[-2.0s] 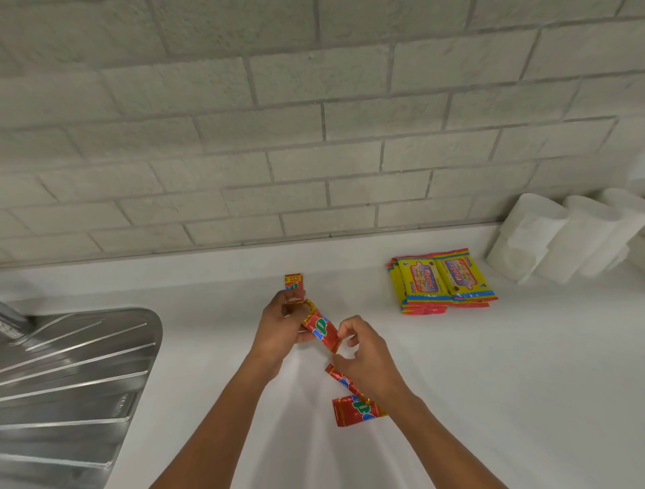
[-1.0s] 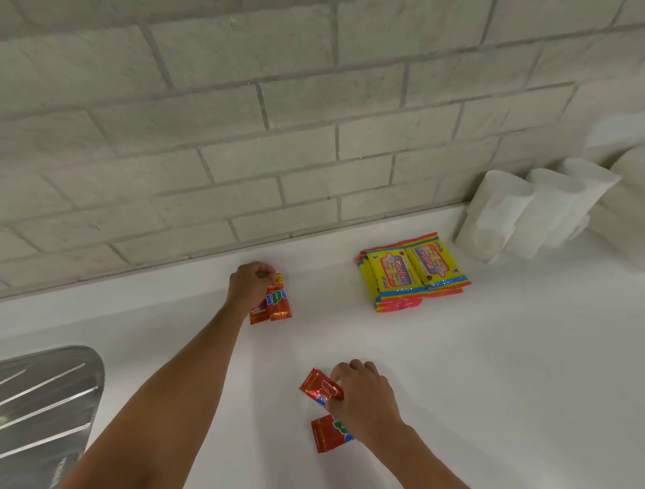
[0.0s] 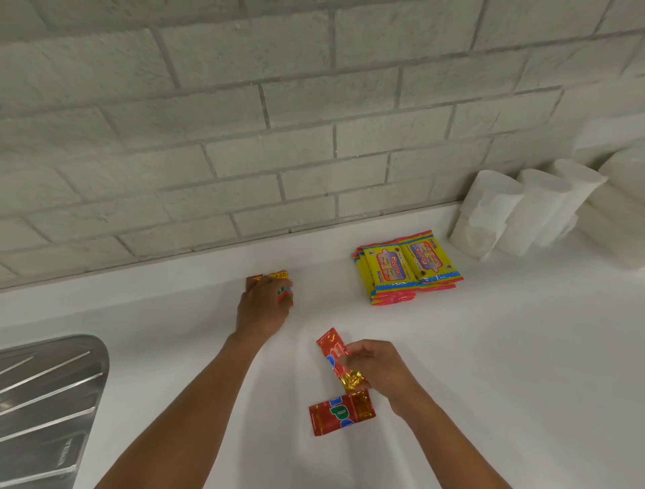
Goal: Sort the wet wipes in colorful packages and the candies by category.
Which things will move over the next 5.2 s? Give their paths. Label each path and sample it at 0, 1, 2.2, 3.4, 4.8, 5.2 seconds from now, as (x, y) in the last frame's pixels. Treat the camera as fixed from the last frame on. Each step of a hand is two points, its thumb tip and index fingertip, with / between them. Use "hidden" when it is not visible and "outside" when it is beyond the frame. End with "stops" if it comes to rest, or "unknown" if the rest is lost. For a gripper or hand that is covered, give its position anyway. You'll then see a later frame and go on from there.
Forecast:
red candy packet: (340, 360) (279, 312) (255, 295) stops
red candy packet: (342, 412) (342, 412) (338, 399) (334, 301) (303, 283) (301, 285)
left hand: (288, 292)/(289, 284) (273, 321)/(268, 313) (238, 297)/(224, 288) (323, 309)/(323, 302) (296, 273)/(293, 260) (309, 310)/(310, 298)
right hand: (341, 357)/(341, 354) (333, 351)/(330, 340) (345, 404)/(343, 391) (363, 334)/(359, 326) (408, 362)/(406, 358) (440, 430)/(438, 412)

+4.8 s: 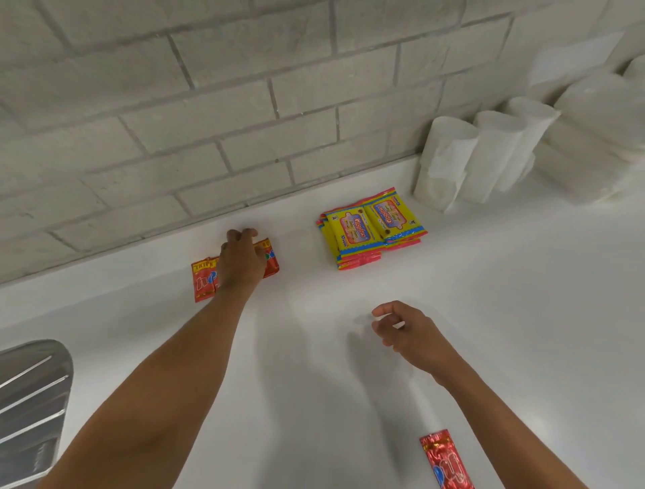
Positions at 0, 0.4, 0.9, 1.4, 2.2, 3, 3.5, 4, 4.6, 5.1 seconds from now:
red candy packet: (215, 274) (215, 274) (215, 274) (215, 274) (215, 274) (215, 274) (215, 274) (222, 261) (218, 267) (218, 267)
red candy packet: (447, 463) (447, 463) (453, 480) (443, 460) (348, 317) (293, 270) (283, 254) (288, 253) (281, 248) (280, 249)
left hand: (259, 248)/(254, 235) (274, 283)/(275, 271) (293, 316)/(292, 297) (289, 319)/(288, 301) (287, 299)/(294, 290) (275, 252)/(277, 243) (272, 234)/(276, 226) (237, 277)/(234, 266) (238, 296)/(223, 271) (239, 296)/(222, 271)
right hand: (374, 321)/(373, 316) (408, 379)/(406, 363) (434, 454)/(445, 421) (428, 432)/(435, 410) (362, 314)/(358, 308) (328, 305)/(324, 299) (359, 307)/(357, 303) (289, 284)/(285, 272) (269, 289)/(266, 261) (260, 292)/(258, 264)

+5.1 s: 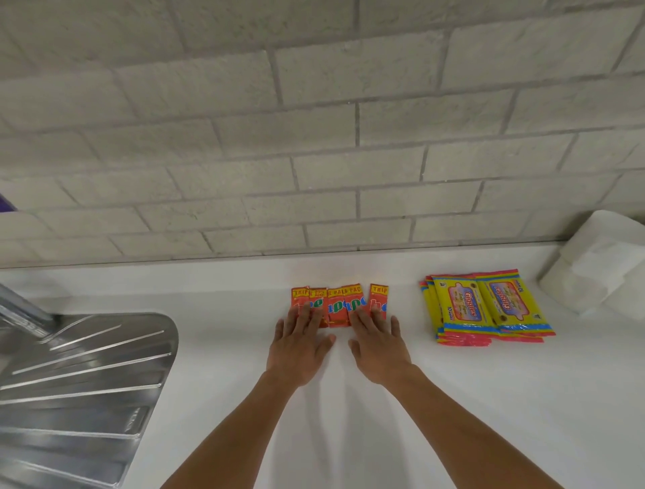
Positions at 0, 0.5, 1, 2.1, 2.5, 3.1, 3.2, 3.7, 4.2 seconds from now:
left hand: (332, 336)/(319, 304) (327, 336)/(315, 306) (348, 343)/(337, 311) (326, 335)/(312, 304) (330, 336)/(317, 305) (339, 340)/(326, 309) (342, 343)/(329, 310) (397, 355)/(387, 315) (474, 352)/(450, 311)
right hand: (350, 337)/(353, 307) (352, 337)/(355, 309) (352, 337)/(355, 309) (356, 333)/(359, 305) (353, 335)/(353, 308) (359, 335)/(359, 306) (362, 337)/(362, 307) (433, 354)/(427, 327) (533, 351)/(527, 320)

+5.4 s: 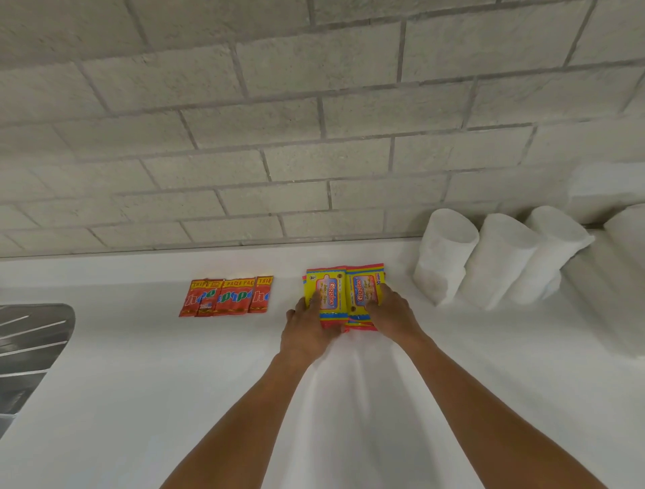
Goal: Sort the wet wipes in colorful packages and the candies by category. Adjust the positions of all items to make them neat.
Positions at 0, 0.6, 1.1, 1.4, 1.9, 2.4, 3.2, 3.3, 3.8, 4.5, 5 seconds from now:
bunch of three white tissue rolls: (498, 260) (498, 260) (498, 260) (498, 260) (498, 260) (498, 260) (498, 260) (498, 260) (486, 259) (480, 257) (480, 252)
left hand: (346, 325)/(315, 290) (339, 324)/(315, 288) (337, 324)/(314, 287) (334, 326)/(315, 290) (332, 332)/(312, 289) (328, 346)/(310, 298) (460, 307)/(416, 252) (470, 303)/(419, 250) (478, 288)/(433, 243) (512, 285)/(465, 240) (511, 274)/(451, 238)
right hand: (371, 299)/(368, 292) (362, 330)/(369, 290) (360, 327)/(371, 287) (358, 326)/(372, 287) (360, 329)/(374, 285) (381, 357)/(395, 320) (551, 304)/(567, 288) (559, 298)/(582, 278) (536, 286)/(559, 248) (511, 278)/(526, 260) (499, 287)/(521, 257)

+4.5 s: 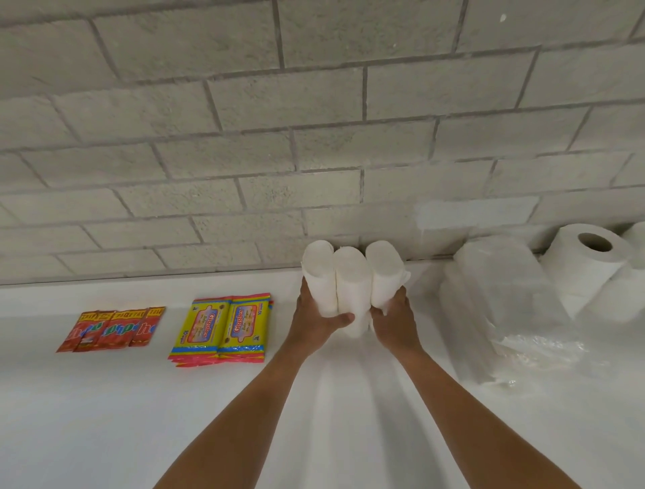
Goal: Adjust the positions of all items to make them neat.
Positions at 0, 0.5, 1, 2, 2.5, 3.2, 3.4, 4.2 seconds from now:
plastic-wrapped white tissue packs: (508, 308) (508, 308) (508, 308) (508, 308) (508, 308) (483, 306) stops
left hand: (360, 316)/(326, 271) (359, 305)/(319, 269) (341, 327)/(306, 280) (406, 396)/(378, 328) (514, 320)/(456, 289) (492, 287)/(510, 301) (505, 289)/(504, 299) (479, 284)/(495, 299)
right hand: (372, 307)/(391, 289) (359, 316)/(387, 286) (361, 328)/(404, 293) (474, 379)/(500, 345) (610, 307)/(597, 294) (561, 281)/(508, 302) (557, 280)/(509, 299) (538, 277)/(507, 288)

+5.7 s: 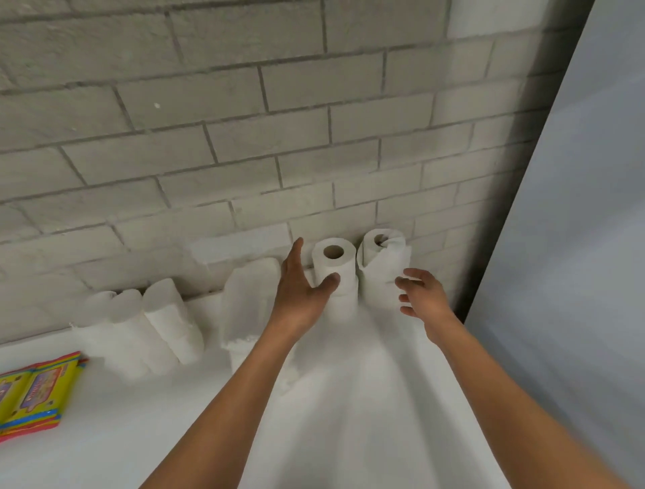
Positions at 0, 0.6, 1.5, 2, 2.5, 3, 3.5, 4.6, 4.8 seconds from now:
plastic-wrapped white tissue packs: (251, 315) (251, 315) (251, 315) (251, 315) (251, 315) (251, 315) (278, 314) (296, 309) (294, 310)
stack of toilet paper rolls: (337, 275) (338, 271) (355, 265) stops
left hand: (336, 273)/(299, 236) (362, 290)/(330, 263) (375, 284)/(346, 261) (370, 279)/(333, 255) (227, 266)/(193, 243) (218, 299)/(226, 299) (246, 302)/(278, 303) (264, 297)/(288, 299) (257, 296)/(282, 299)
right hand: (399, 281)/(403, 272) (385, 282)/(404, 258) (386, 283)/(387, 258) (400, 301)/(414, 289) (327, 258)/(320, 253) (291, 286)/(293, 299) (302, 291)/(279, 307) (313, 290)/(301, 304) (320, 289)/(301, 305)

